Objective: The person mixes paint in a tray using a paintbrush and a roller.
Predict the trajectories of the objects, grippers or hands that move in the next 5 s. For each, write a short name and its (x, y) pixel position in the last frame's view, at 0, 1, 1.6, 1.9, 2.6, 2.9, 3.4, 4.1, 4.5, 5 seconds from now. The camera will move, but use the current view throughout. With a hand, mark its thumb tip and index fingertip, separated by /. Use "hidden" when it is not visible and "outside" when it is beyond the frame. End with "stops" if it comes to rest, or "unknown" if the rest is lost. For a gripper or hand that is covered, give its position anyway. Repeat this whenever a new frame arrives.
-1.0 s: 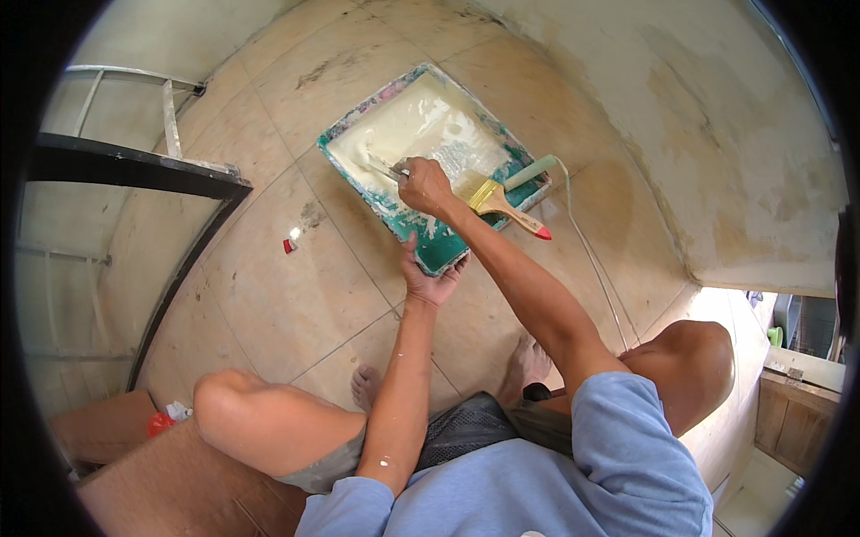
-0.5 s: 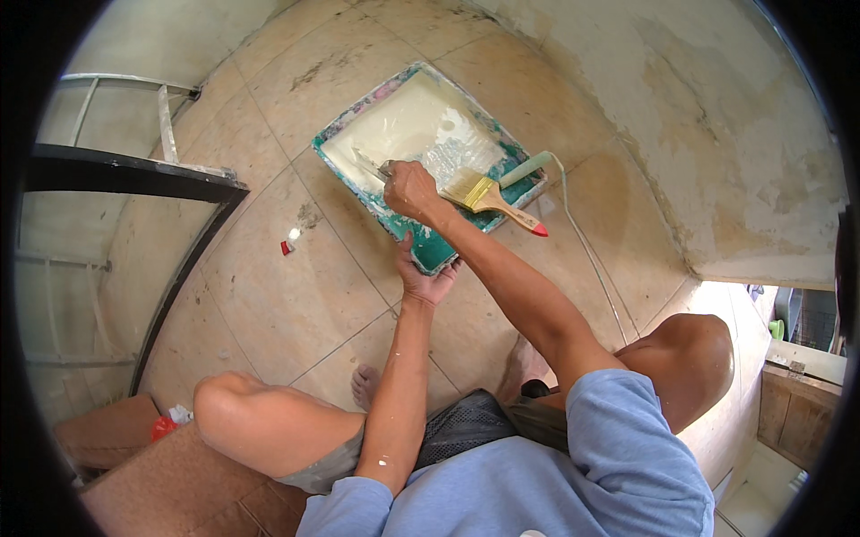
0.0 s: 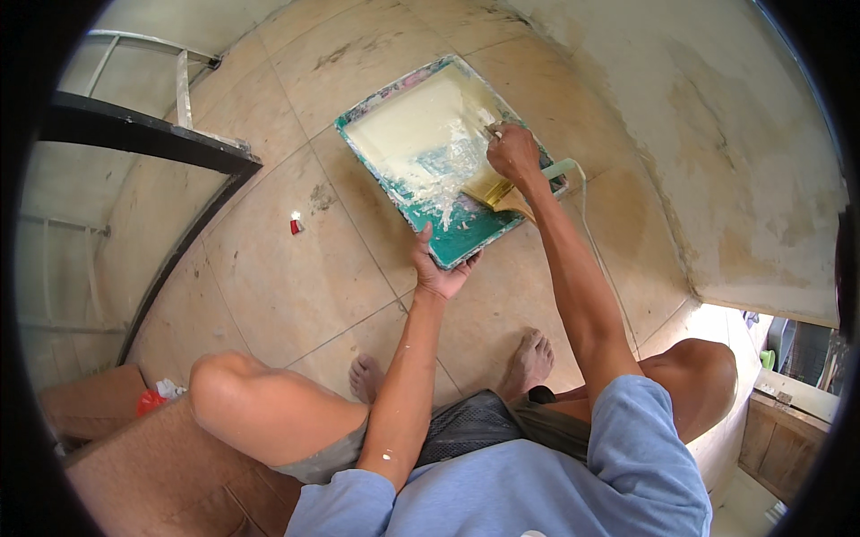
paint-covered stirring tool: (488, 125) (437, 136) (413, 144) (410, 151) (474, 121) (480, 128) (465, 134) (446, 136) (431, 150) (419, 151)
right hand: (498, 142)/(493, 133) (457, 149)/(449, 141) (430, 164)/(423, 156) (426, 166)/(417, 156) (483, 134)/(478, 125) (490, 144)/(486, 131) (490, 145)/(485, 131) (461, 153)/(455, 142) (445, 162)/(437, 151) (436, 165)/(426, 156)

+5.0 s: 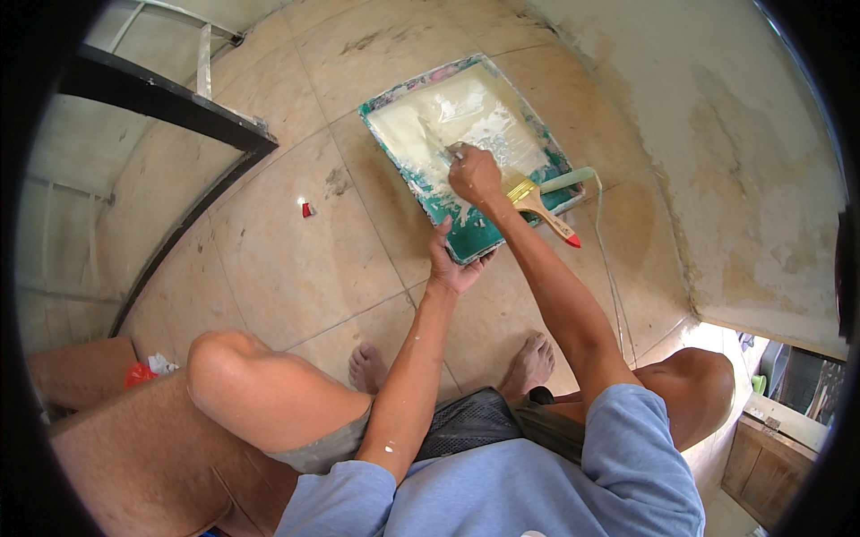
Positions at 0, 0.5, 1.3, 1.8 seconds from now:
paint-covered stirring tool: (442, 145) (505, 132) (459, 196) (462, 224)
right hand: (458, 161)/(448, 151) (514, 145)/(508, 133) (482, 225)/(485, 221) (563, 250)/(565, 218)

